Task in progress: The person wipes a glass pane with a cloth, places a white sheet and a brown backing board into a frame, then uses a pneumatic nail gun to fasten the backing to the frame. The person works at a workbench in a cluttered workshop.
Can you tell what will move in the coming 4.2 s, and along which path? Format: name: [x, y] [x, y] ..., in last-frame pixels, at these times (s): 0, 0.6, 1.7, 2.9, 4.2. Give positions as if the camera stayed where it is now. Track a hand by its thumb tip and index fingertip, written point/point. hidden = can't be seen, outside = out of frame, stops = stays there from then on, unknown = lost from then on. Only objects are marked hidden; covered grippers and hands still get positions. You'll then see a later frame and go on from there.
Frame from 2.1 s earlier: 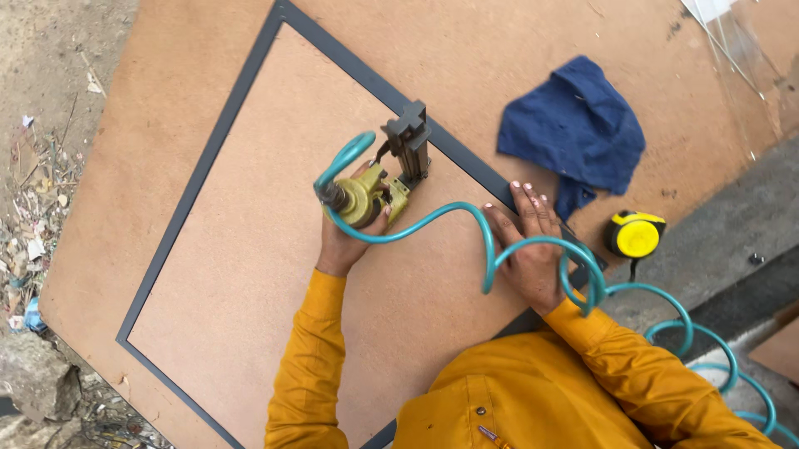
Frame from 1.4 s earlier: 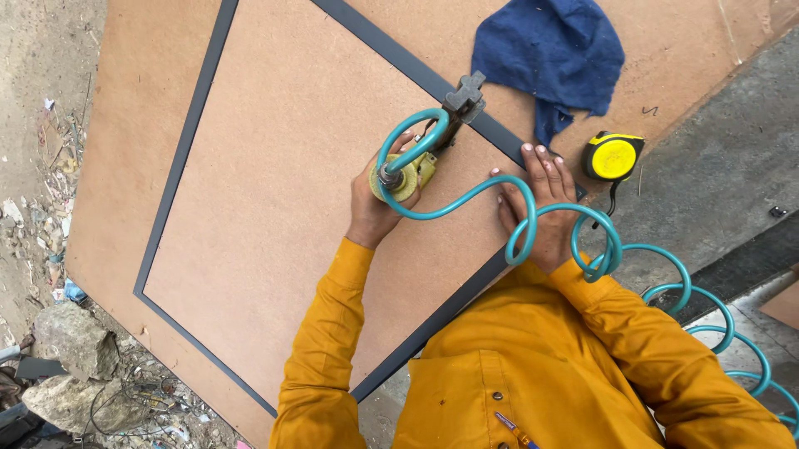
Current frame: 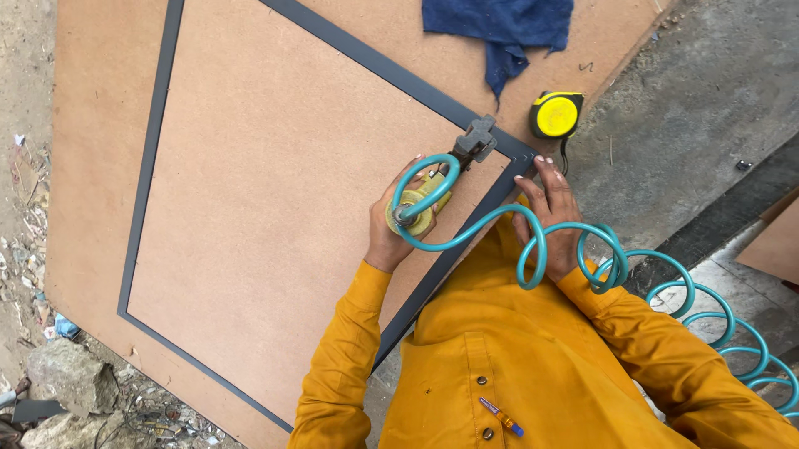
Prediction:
yellow pneumatic nail gun with teal hose: [431, 190] [448, 183] [357, 234] [405, 301] [474, 214]
left hand: [439, 210]/[423, 168] [455, 210]/[435, 158] [386, 245]/[364, 237] [444, 288]/[414, 282] [507, 206]/[471, 194]
right hand: [520, 213]/[519, 181] [520, 212]/[524, 182] [500, 188]/[506, 166] [467, 349]/[449, 302] [480, 288]/[472, 268]

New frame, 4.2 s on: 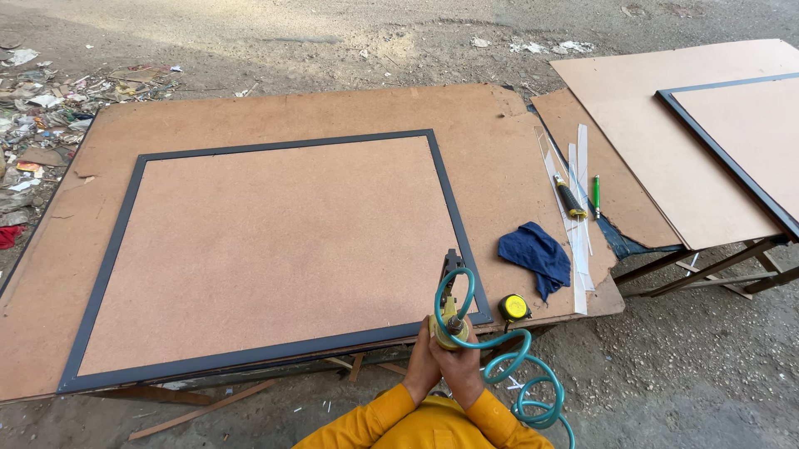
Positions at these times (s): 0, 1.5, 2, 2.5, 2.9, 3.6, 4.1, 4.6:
yellow pneumatic nail gun with teal hose: [448, 312] [443, 335] [443, 381] outside outside outside outside outside
left hand: [452, 343]/[441, 317] [452, 365]/[423, 333] [457, 413]/[434, 372] [490, 445]/outside outside outside outside outside
right hand: [430, 336]/[439, 319] [427, 364]/[434, 346] [428, 414]/[436, 390] outside outside outside outside outside

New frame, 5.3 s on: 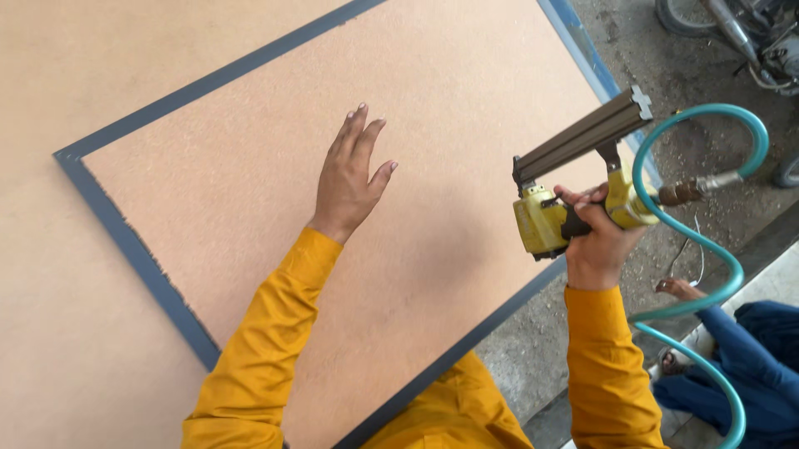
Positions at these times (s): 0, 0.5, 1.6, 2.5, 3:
yellow pneumatic nail gun with teal hose: [577, 200] outside outside [440, 2] [395, 18]
left hand: [392, 164]/[378, 121] [384, 24]/[357, 4] [350, 32]/[328, 18] [319, 44]/[298, 25] unknown
right hand: [580, 204]/[601, 194] outside outside outside [395, 4]/outside

